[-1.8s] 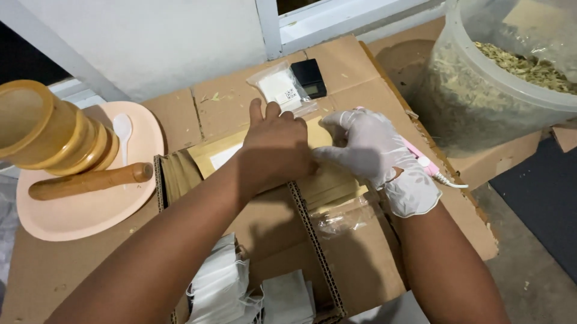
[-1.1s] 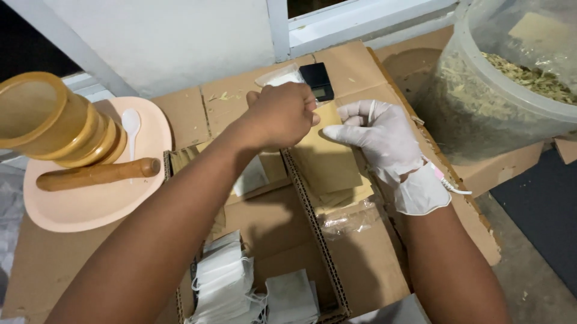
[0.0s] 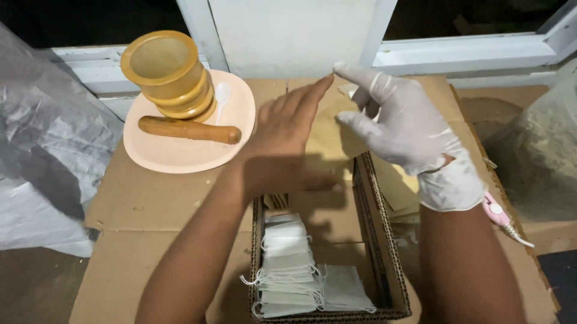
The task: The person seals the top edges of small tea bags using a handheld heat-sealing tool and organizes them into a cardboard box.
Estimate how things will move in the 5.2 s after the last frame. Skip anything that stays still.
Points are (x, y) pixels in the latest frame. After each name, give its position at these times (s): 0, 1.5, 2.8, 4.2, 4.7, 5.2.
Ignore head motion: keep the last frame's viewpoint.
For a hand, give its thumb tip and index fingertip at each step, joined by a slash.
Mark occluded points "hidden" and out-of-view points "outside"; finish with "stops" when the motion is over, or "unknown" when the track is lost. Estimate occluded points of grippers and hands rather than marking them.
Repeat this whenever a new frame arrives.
brown paper pouch: (332, 131) (318, 129) (293, 115) (304, 128) (332, 121) (330, 144)
stack of brown paper pouches: (276, 200) hidden (295, 182) (276, 197) stops
left hand: (348, 192)/(330, 81) (344, 156)/(298, 93) (308, 108)/(270, 86) (315, 136)/(314, 100) (337, 164)/(319, 83) (347, 187)/(323, 90)
right hand: (344, 114)/(337, 68) (320, 126)/(328, 79) (318, 138)/(320, 144) (320, 145)/(332, 145) (362, 128)/(343, 97) (338, 123)/(335, 84)

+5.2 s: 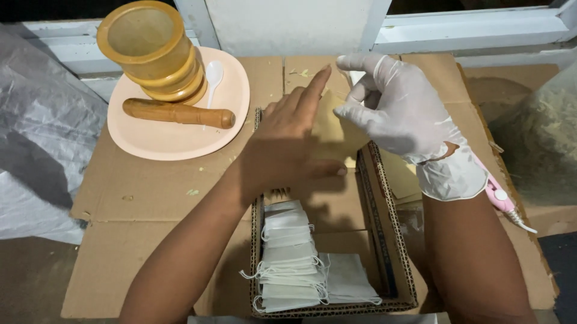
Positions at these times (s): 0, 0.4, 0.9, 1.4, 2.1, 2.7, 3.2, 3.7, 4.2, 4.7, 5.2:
brown paper pouch: (334, 131) (331, 136) (329, 130) (331, 133) (331, 132) (324, 122) (325, 110) (329, 118) (329, 119) (327, 115) (323, 116)
left hand: (352, 177)/(326, 69) (345, 167)/(323, 80) (354, 145)/(325, 101) (337, 148)/(315, 111) (342, 145)/(320, 120) (341, 141)/(318, 98) (336, 152)/(308, 74) (330, 164)/(318, 86) (326, 163)/(318, 88) (326, 164)/(311, 94) (357, 156)/(317, 79)
right hand: (342, 107)/(339, 63) (322, 117)/(327, 78) (345, 110)/(338, 72) (327, 110)/(326, 85) (333, 102)/(328, 83) (323, 133)/(313, 72) (326, 112)/(341, 45) (332, 107)/(335, 61) (329, 111)/(333, 65) (334, 108)/(336, 60) (332, 109)/(344, 56)

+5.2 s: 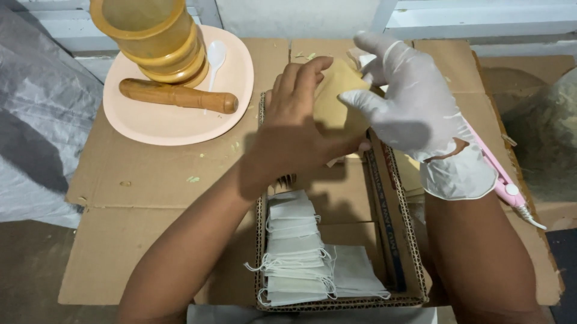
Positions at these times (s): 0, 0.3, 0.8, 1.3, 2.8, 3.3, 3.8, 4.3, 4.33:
brown paper pouch: (335, 101) (329, 103) (323, 108) (323, 121) (314, 126) (318, 129) stops
left hand: (370, 145)/(330, 60) (361, 150)/(317, 66) (345, 138)/(308, 107) (346, 146)/(303, 71) (331, 137)/(309, 114) (336, 142)/(311, 120) (337, 150)/(308, 117) (336, 145)/(313, 117) (336, 146)/(313, 116)
right hand: (345, 94)/(361, 35) (332, 111)/(348, 40) (332, 120)/(331, 52) (345, 121)/(335, 69) (349, 119)/(338, 115) (346, 115)/(340, 116) (339, 114)/(335, 102) (343, 110)/(339, 112) (345, 111)/(339, 111)

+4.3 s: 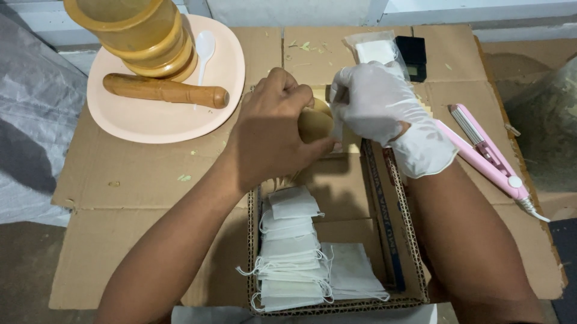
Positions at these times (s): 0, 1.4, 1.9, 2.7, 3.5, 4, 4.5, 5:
brown paper pouch: (314, 124) (314, 125) (316, 125) (317, 122) (320, 126) stops
filled white tea bag: (337, 130) (337, 131) (339, 140) (353, 68) (339, 87) (339, 89) (324, 97) (342, 86)
left hand: (332, 142)/(306, 111) (331, 145)/(306, 107) (333, 146)/(308, 110) (334, 147)/(305, 104) (341, 150)/(304, 85) (346, 148)/(304, 78) (345, 148)/(303, 83) (345, 150)/(306, 79)
right hand: (341, 103)/(334, 104) (342, 100)/(349, 109) (343, 133)/(342, 115) (368, 51)/(370, 45) (352, 82)/(349, 56) (358, 80)/(355, 52) (328, 94)/(331, 49) (362, 69)/(360, 35)

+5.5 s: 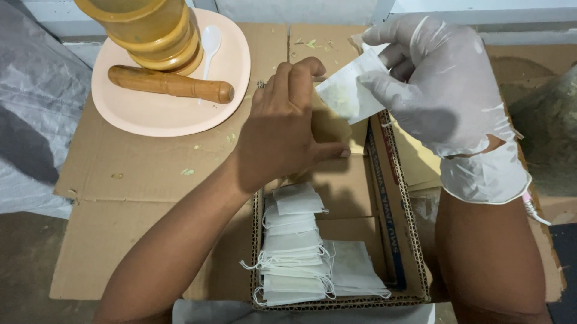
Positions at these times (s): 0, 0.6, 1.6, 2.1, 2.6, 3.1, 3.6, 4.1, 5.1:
brown paper pouch: (328, 124) (332, 128) (323, 124) (333, 126) (329, 131) (329, 125) (329, 129) (327, 126) (325, 141)
filled white tea bag: (352, 88) (340, 92) (335, 93) (349, 84) (349, 76) (353, 70) (348, 75) (350, 74) (335, 96)
stack of brown paper pouches: (292, 176) (292, 176) (292, 176) (296, 147) (282, 148) (282, 148) (290, 153) (291, 159) (289, 153)
left hand: (351, 154)/(318, 76) (351, 154)/(315, 75) (348, 145)/(311, 70) (333, 156)/(308, 68) (257, 145)/(293, 107) (262, 152)/(293, 132) (276, 150)/(300, 122) (264, 140)/(284, 144) (264, 135)/(285, 137)
right hand: (369, 73)/(364, 41) (342, 81)/(342, 47) (327, 109)/(324, 49) (339, 100)/(338, 36) (338, 94)/(343, 33) (341, 86)/(349, 30) (337, 90)/(339, 43) (340, 87)/(342, 42) (330, 109)/(320, 65)

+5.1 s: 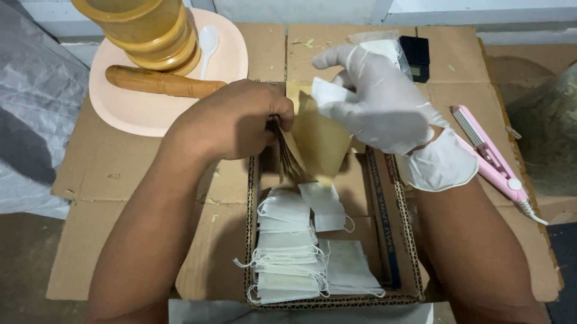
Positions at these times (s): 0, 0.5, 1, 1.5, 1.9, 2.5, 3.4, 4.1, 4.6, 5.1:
brown paper pouch: (321, 140) (324, 140) (325, 128) (330, 123) (323, 126) (323, 133) (319, 126) (321, 126) (328, 120) (321, 127)
filled white tea bag: (331, 95) (338, 90) (348, 77) (351, 74) (337, 83) (339, 99) (331, 86) hidden hidden hidden
stack of brown paper pouches: (285, 151) (277, 147) (275, 148) (269, 163) stops
left hand: (260, 134)/(282, 136) (276, 158)/(286, 128) (285, 171)/(293, 95) (315, 130)/(310, 56) (317, 120)/(312, 90) (313, 130)/(311, 104) (315, 119)/(301, 89) (317, 123)/(306, 91) (304, 113)/(329, 82) (303, 119)/(321, 99)
right hand: (327, 108)/(316, 64) (337, 104)/(324, 53) (344, 89)/(337, 38) (344, 84)/(340, 29) (340, 97)/(338, 28) (342, 114)/(322, 48) (331, 102)/(322, 30) (335, 111)/(317, 60) (345, 93)/(343, 10) (337, 105)/(318, 48)

